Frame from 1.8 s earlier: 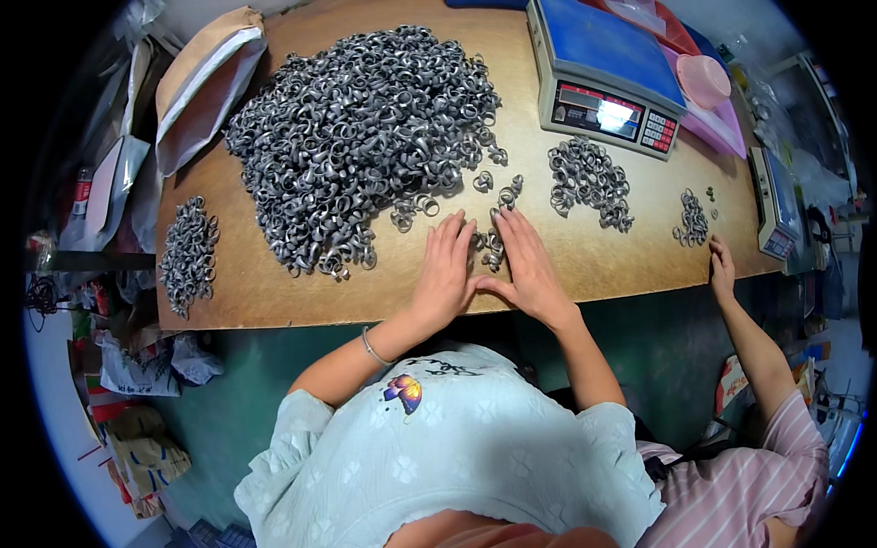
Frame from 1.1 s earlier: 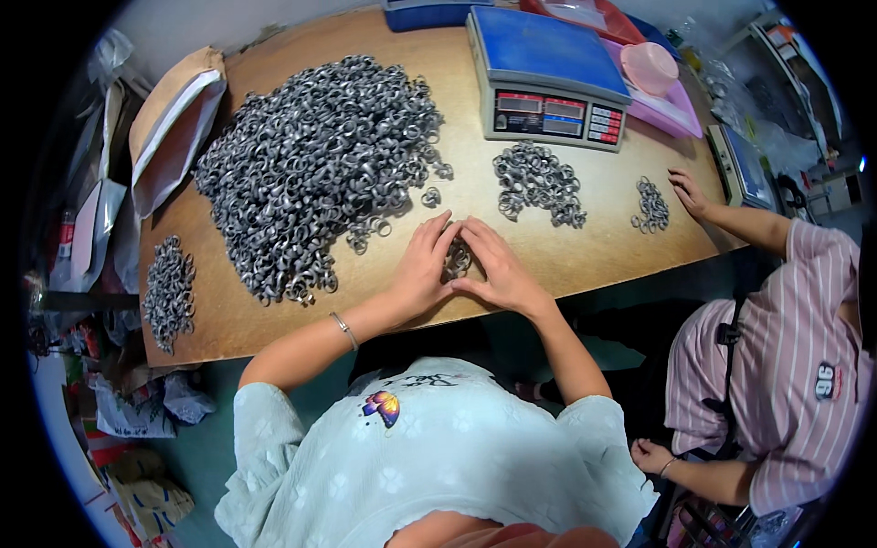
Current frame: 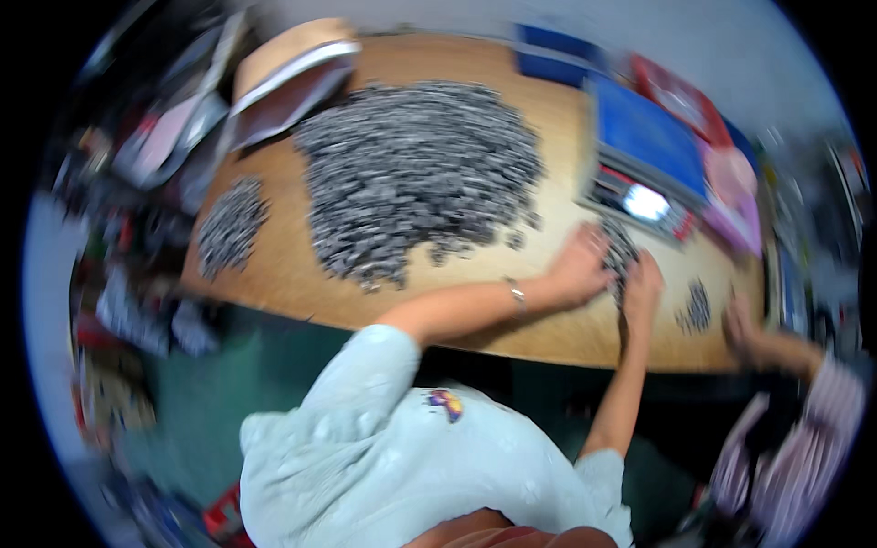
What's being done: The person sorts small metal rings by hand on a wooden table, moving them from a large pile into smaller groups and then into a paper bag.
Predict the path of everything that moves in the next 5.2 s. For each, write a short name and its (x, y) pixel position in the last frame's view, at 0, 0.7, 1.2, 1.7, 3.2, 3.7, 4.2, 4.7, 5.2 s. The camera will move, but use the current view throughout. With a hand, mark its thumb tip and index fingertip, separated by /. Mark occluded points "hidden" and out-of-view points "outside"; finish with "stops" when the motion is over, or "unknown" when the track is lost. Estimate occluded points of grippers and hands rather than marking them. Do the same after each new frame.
brown paper bag with white lining: (290, 79) (290, 79) (290, 79) (290, 81) (609, 479) (557, 394) stops
left hand: (609, 276)/(605, 238) (337, 294)/(334, 278) (248, 272)/(231, 263) (255, 259)/(221, 259) (601, 444)/(587, 392) (555, 368)/(562, 340) (547, 399)/(557, 386) (557, 349)/(577, 303) (595, 315)/(608, 252)
right hand: (631, 264)/(638, 252) (465, 277)/(459, 264) (368, 127)/(354, 103) (330, 50)/(329, 44) (673, 490)/(686, 485) (561, 433)/(569, 429) (536, 418)/(561, 428) (615, 339)/(655, 322) (626, 266)/(648, 255)

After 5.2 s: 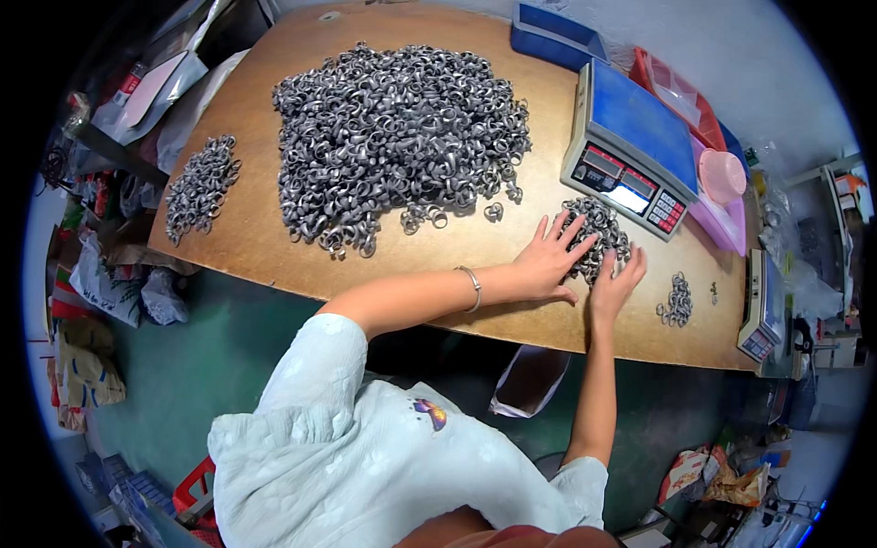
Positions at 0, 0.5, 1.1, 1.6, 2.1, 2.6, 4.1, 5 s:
handful of metal rings: hidden hidden hidden (374, 242) (413, 247) (410, 220) (429, 304) (441, 269)
single metal ring: hidden hidden hidden hidden hidden hidden (458, 302) (661, 307)
left hand: (574, 297)/(593, 234) (572, 287)/(584, 231) (374, 251)/(343, 197) (389, 271)/(388, 243) (408, 260)/(406, 254) (404, 215)/(415, 205) (429, 280)/(448, 281) (465, 263)/(470, 256)
right hand: (610, 249)/(632, 242) (591, 234)/(607, 226) (420, 196)/(430, 149) (481, 230)/(483, 218) (520, 227)/(517, 212) (537, 222)/(541, 209) (462, 297)/(460, 296) (655, 306)/(662, 305)

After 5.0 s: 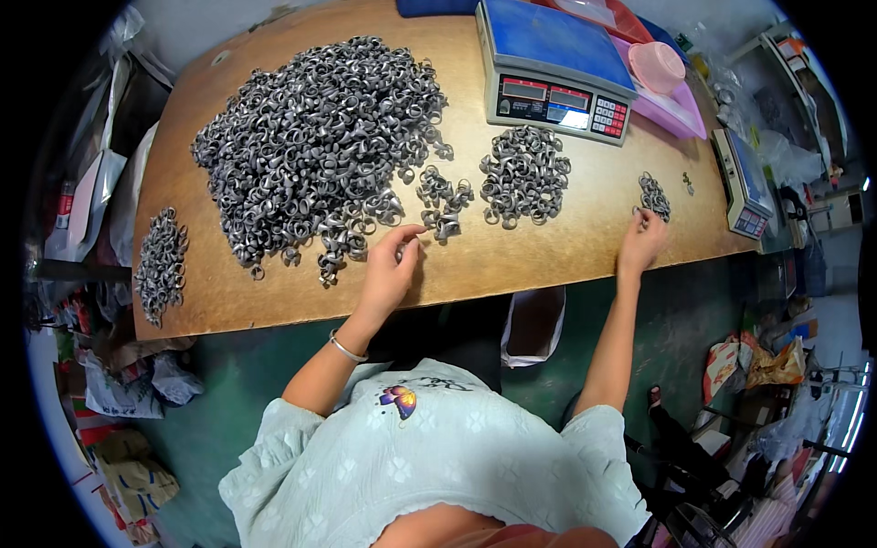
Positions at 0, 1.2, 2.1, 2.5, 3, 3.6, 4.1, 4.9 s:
handful of metal rings: (401, 251) (411, 233) (449, 237) (449, 242) (458, 246) (441, 254) (472, 264) (472, 257)
left hand: (422, 237)/(425, 228) (413, 212)/(418, 210) (449, 239)/(452, 226) (451, 249)/(450, 243) (452, 240)/(453, 245) (442, 229)/(446, 238) (473, 253)/(480, 258) (467, 254)/(472, 253)
right hand: (631, 214)/(638, 211) (454, 232)/(464, 206) (470, 236)/(464, 220) (466, 236)/(459, 228) (469, 247)/(463, 241) (494, 249)/(486, 234) (479, 257)/(472, 248) (479, 260)/(477, 245)

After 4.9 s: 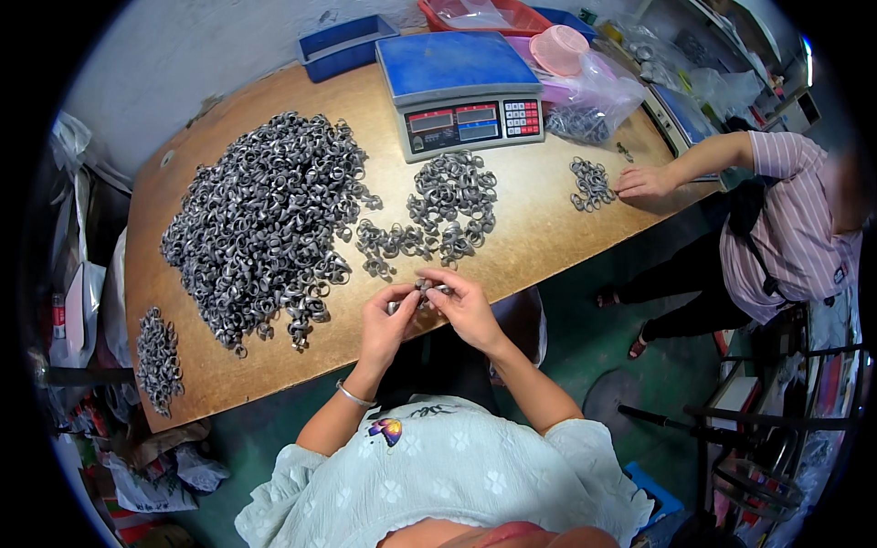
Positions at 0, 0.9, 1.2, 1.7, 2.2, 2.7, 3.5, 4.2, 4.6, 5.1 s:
handful of metal rings: (419, 293) (434, 293) (428, 294) (425, 302) (426, 304) (432, 315) (434, 310) (439, 313) (436, 314) (416, 297)
left hand: (414, 292)/(420, 289) (428, 295)/(436, 292) (431, 300)/(433, 296) (430, 298)/(431, 295) (429, 299)/(435, 289) (429, 305)/(440, 299) (418, 293)/(439, 300) (430, 312)/(434, 308) (429, 319)/(432, 312) (412, 298)/(430, 292)
right hand: (425, 295)/(420, 282) (445, 291)/(442, 287) (450, 299)/(450, 293) (456, 299)/(452, 295) (446, 303)/(450, 297) (441, 309)/(452, 312) (442, 304)/(455, 318) (445, 311)/(460, 318) (444, 310)/(455, 321) (427, 297)/(434, 303)

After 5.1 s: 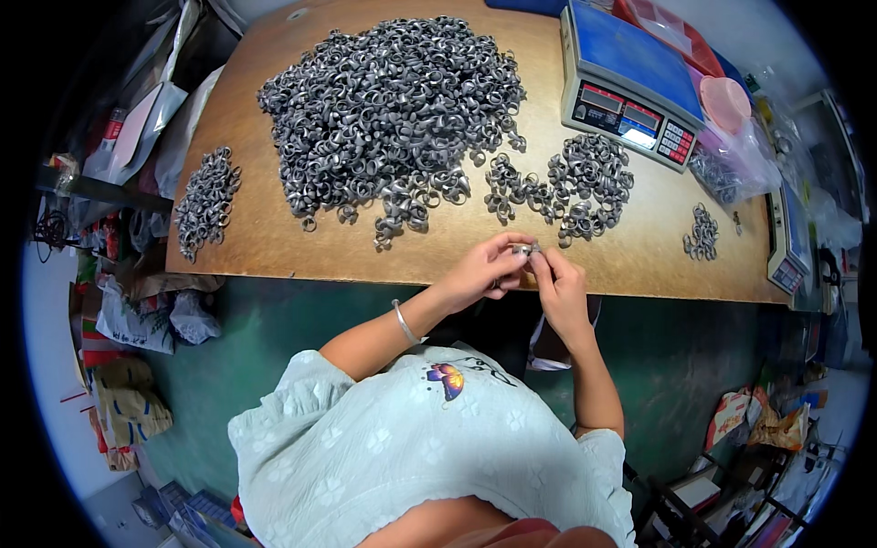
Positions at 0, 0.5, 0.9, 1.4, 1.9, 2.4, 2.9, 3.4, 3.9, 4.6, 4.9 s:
handful of metal rings: (522, 252) (502, 251) (506, 249) (511, 254) (286, 228) (227, 205) hidden hidden hidden hidden hidden
handful of metal rings: hidden hidden hidden hidden hidden hidden hidden hidden (515, 248) (501, 274) (491, 290)
left hand: (520, 251)/(536, 253) (505, 234)/(525, 228) (494, 221)/(526, 224) (508, 226)/(518, 227) (265, 210)/(276, 212) (251, 198)/(242, 192) (491, 237)/(507, 206) (483, 233)/(484, 219) (512, 251)/(520, 237) (505, 256)/(522, 265) (507, 275)/(525, 263)
right hand: (533, 257)/(535, 266) (560, 247)/(569, 238) (535, 245)/(539, 230) (523, 249)/(532, 220) (550, 233)/(574, 205) (528, 222)/(528, 210) (552, 224)/(557, 220) (572, 221)/(567, 212) (548, 244)/(553, 242) (542, 262)/(557, 242) (555, 246)/(559, 240)

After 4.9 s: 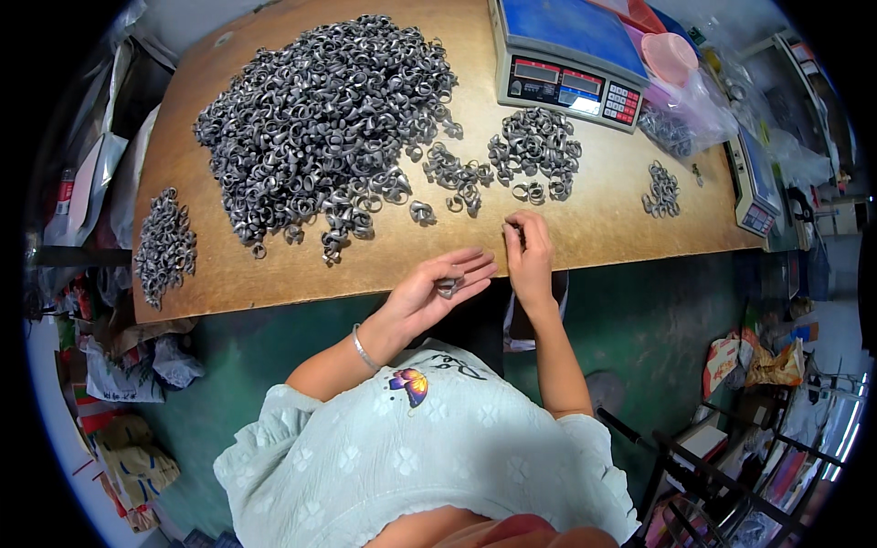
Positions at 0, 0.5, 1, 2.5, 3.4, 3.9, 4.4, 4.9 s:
handful of metal rings: (449, 285) (470, 259) (454, 253) (463, 267) (444, 248) (193, 257) (174, 246) hidden
left hand: (462, 268)/(480, 252) (461, 234)/(487, 229) (444, 246)/(459, 220) (457, 249)/(476, 238) (440, 211)/(453, 218) (192, 245)/(196, 242) (188, 240)/(181, 232) (372, 247)/(373, 225)
right hand: (509, 229)/(511, 222) (513, 233)/(515, 219) (489, 206)/(490, 194) (487, 206)/(495, 196) (430, 230)/(436, 225) (347, 250)/(335, 216) (428, 194)/(433, 184) (395, 225)/(394, 179)

